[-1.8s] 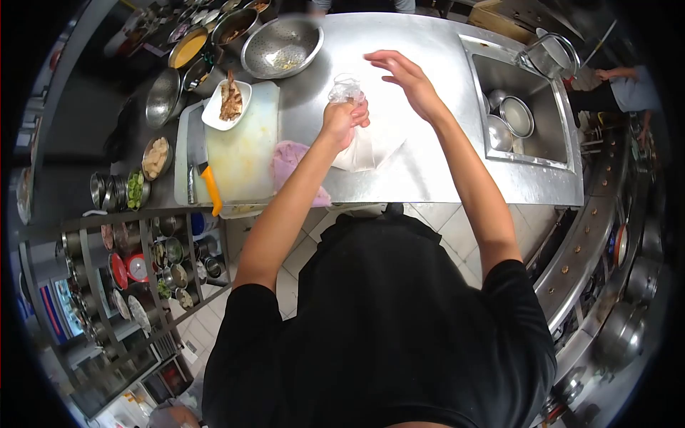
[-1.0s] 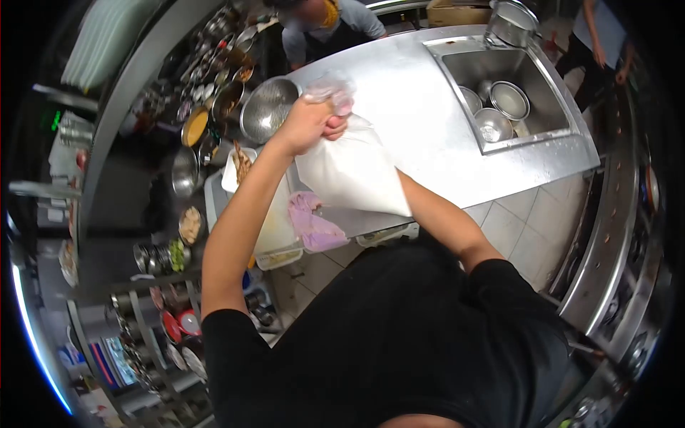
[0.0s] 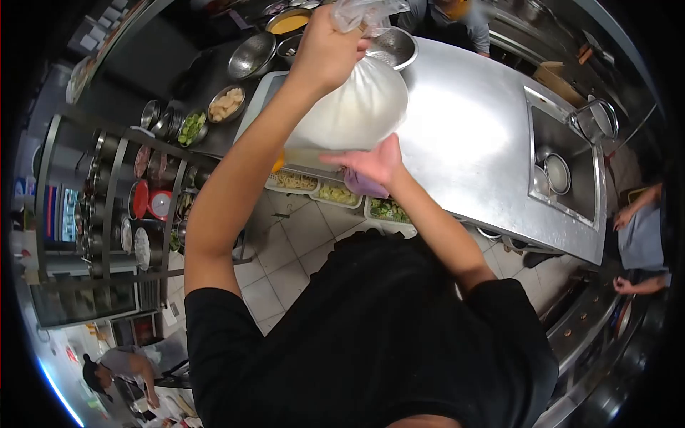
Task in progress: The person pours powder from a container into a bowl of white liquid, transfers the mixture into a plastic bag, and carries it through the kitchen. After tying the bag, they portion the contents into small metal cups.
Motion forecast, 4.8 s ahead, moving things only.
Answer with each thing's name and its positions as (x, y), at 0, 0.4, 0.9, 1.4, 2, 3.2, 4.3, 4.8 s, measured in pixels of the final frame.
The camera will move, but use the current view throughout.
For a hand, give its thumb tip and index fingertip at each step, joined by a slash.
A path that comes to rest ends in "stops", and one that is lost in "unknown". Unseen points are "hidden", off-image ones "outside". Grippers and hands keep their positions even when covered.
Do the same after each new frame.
clear plastic bag with white contents: (353, 98) (318, 88) (260, 117) (201, 134) (240, 237) (235, 308) (299, 283) (301, 312)
left hand: (359, 36)/(353, 5) (312, 34)/(309, 2) (220, 49)/(239, 34) (136, 95)/(149, 72) (181, 270)/(184, 260) (220, 354)/(215, 335) (278, 313)/(261, 310) (283, 348)/(273, 339)
right hand: (383, 107)/(343, 105) (309, 250)/(297, 241) (345, 124)/(313, 114) (306, 176)/(285, 192) (250, 172)/(222, 194) (240, 270)/(218, 269) (303, 254)/(291, 265) (304, 298)/(293, 297)

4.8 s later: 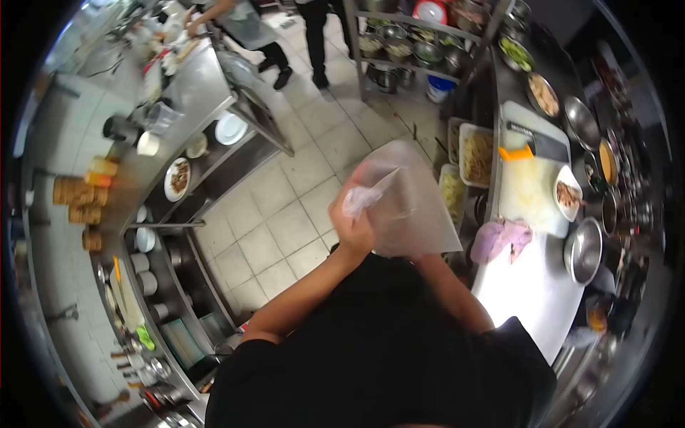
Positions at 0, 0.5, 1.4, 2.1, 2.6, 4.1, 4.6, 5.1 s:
clear plastic bag with white contents: (400, 203) (311, 132) outside outside outside outside outside outside
left hand: (362, 189)/(374, 177) (261, 106)/(269, 113) outside outside outside outside outside outside
right hand: (407, 201)/(400, 185) (361, 99)/(331, 104) outside outside outside outside outside outside

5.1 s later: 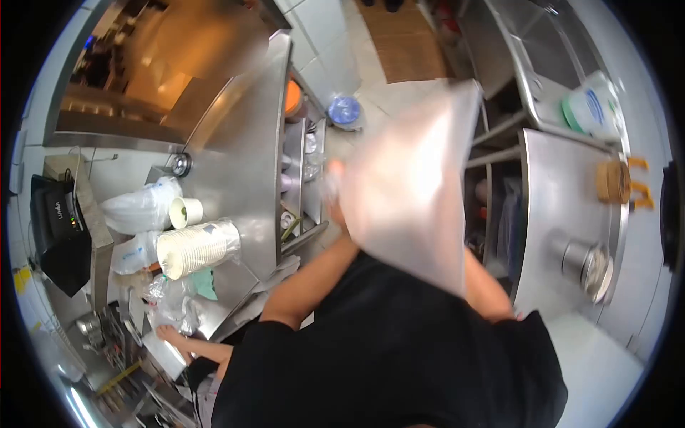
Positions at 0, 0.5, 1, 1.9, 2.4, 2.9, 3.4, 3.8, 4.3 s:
clear plastic bag with white contents: (409, 190) (392, 128) (327, 150) (418, 293) (411, 184) (390, 182) (420, 314) (402, 262) (374, 173)
left hand: (354, 173)/(361, 167) (346, 148)/(345, 135) (337, 226)/(323, 224) (465, 307)/(462, 321) (485, 222)/(477, 229) (429, 227)/(418, 230) (459, 342)/(447, 346) (451, 321)/(416, 317) (393, 227)/(382, 237)
right hand: (417, 179)/(404, 153) (380, 109)/(363, 106) (352, 178)/(322, 194) (392, 251)/(380, 272) (396, 211)/(403, 232) (373, 192)/(375, 219) unknown

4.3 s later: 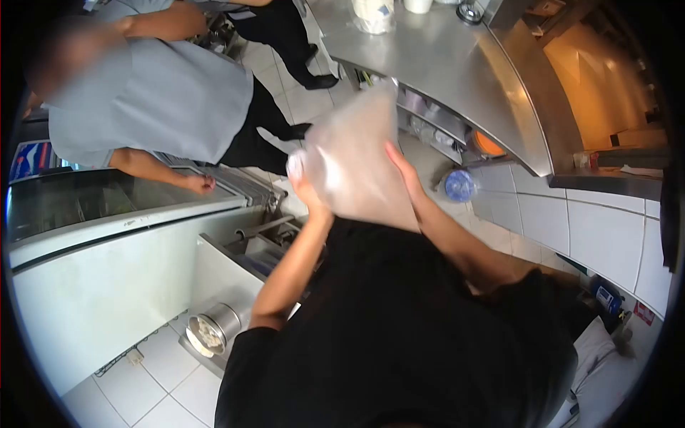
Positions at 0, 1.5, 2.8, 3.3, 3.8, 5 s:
clear plastic bag with white contents: (358, 163) (408, 27) (374, 145) (478, 159) (405, 138) (339, 174)
left hand: (309, 160)/(306, 148) outside (333, 159)/(343, 147) (412, 153)/(414, 138) (348, 162)/(362, 150) (294, 175)/(300, 169)
right hand: (392, 139)/(363, 138) outside (424, 114)/(396, 109) (499, 160)/(481, 133) (433, 124)/(412, 123) (334, 147)/(309, 157)

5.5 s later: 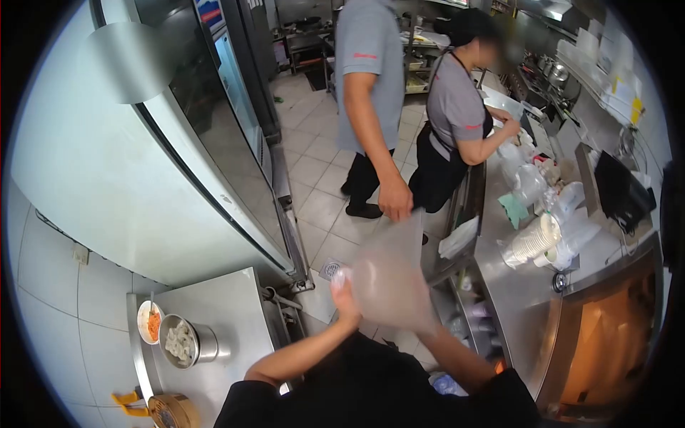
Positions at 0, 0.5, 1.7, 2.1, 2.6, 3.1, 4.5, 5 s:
clear plastic bag with white contents: (389, 280) (342, 197) (359, 83) (391, 70) (429, 59) (456, 53) (501, 58) (517, 61)
left hand: (348, 272)/(349, 268) (312, 202)/(313, 201) (344, 87)/(344, 84) (381, 67)/(384, 67) (420, 61)/(422, 63) (452, 52)/(453, 53) (496, 59)/(497, 60) (513, 59)/(515, 62)
right hand: (399, 287)/(387, 265) (343, 186)/(335, 180) (355, 75)/(359, 72) (397, 65)/(396, 64) (425, 48)/(428, 48) (463, 52)/(459, 52) (499, 53)/(502, 54) (520, 58)/(521, 58)

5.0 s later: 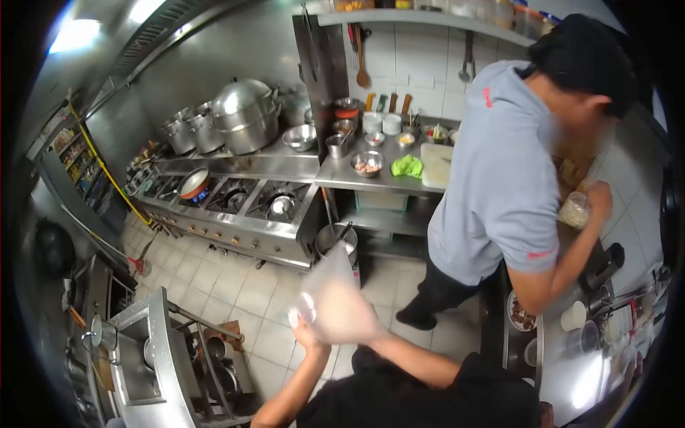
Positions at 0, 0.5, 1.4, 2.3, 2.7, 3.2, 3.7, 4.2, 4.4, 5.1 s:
clear plastic bag with white contents: (337, 305) (344, 245) (303, 255) (249, 286) (226, 251) (269, 206) (285, 159) (315, 185) (304, 217) (305, 253)
left hand: (304, 313)/(307, 300) (317, 230)/(318, 222) (311, 260)/(322, 266) (239, 233)/(254, 242) (240, 255)/(247, 260) (250, 188)/(260, 189) (290, 169)/(299, 173) (306, 176)/(313, 173) (304, 201)/(311, 198) (330, 251)/(339, 262)
right hand: (343, 294)/(328, 282) (347, 235)/(344, 226) (291, 257)/(323, 259) (239, 311)/(275, 301) (207, 266)/(217, 241) (290, 227)/(287, 216) (263, 168)/(283, 153) (315, 195)/(328, 193) (314, 228)/(327, 223) (268, 261)/(292, 268)

